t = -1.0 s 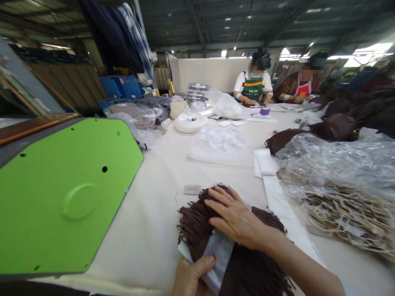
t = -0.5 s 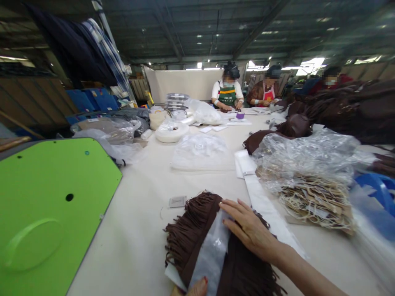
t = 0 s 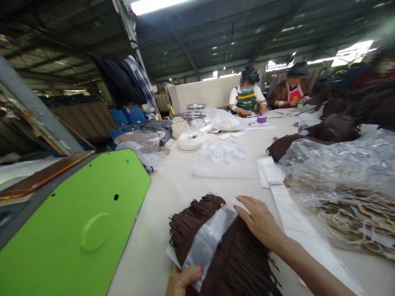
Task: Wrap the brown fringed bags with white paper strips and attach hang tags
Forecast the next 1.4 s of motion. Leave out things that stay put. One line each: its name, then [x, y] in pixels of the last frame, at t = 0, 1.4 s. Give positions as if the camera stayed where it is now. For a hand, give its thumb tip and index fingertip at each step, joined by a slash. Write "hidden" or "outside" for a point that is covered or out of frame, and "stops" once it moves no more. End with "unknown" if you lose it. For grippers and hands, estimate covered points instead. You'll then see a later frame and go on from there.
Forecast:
brown fringed bag with white paper band: [215, 247] [169, 205]
left hand: [194, 263]/[190, 240] [189, 222]/[195, 213]
right hand: [238, 209]/[234, 201] [245, 238]/[240, 229]

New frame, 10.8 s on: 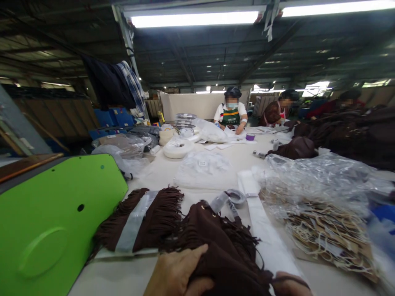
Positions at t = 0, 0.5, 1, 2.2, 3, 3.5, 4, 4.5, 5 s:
brown fringed bucket bag: [222, 251] [212, 253] [216, 261] [217, 257] [204, 262] [210, 259] [216, 257] [224, 248] [217, 248]
left hand: [211, 282]/[210, 245] outside/[202, 261] [201, 284]/[201, 273] [195, 252]/[191, 236] [173, 263]/[170, 245] unknown

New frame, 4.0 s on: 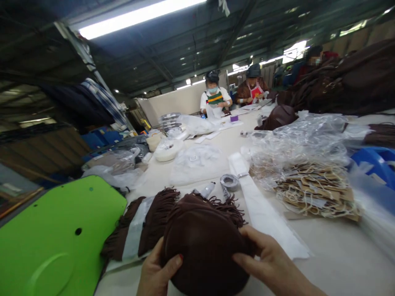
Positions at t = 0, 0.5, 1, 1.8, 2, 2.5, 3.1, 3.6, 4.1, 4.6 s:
brown fringed bucket bag: [205, 241] [209, 231] [203, 234] [202, 237] [203, 237] [205, 242] [201, 241] [201, 240] [200, 240] [205, 238]
left hand: [180, 256]/[174, 232] [180, 273]/[180, 227] [177, 251]/[179, 233] [178, 255]/[179, 250] [179, 261]/[182, 256] [175, 266]/[181, 263] [177, 263]/[171, 243] [183, 270]/[197, 257] [202, 269]/[212, 255] [204, 284]/[216, 270]
right hand: [234, 259]/[233, 250] [236, 231]/[236, 225] [229, 232]/[231, 226] [231, 248]/[244, 246] [234, 254]/[245, 255] [244, 260]/[239, 267] [242, 262]/[225, 249] [235, 269]/[218, 255] [220, 267]/[217, 268] [234, 280]/[218, 269]

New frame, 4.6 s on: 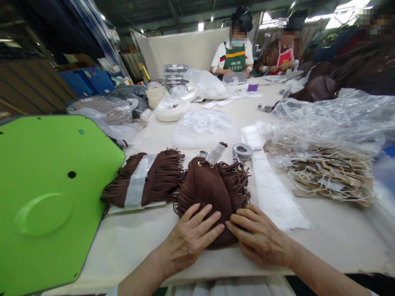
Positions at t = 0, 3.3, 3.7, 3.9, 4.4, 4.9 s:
brown fringed bucket bag: [213, 200] hidden [211, 170] [216, 175] [214, 175] [214, 179]

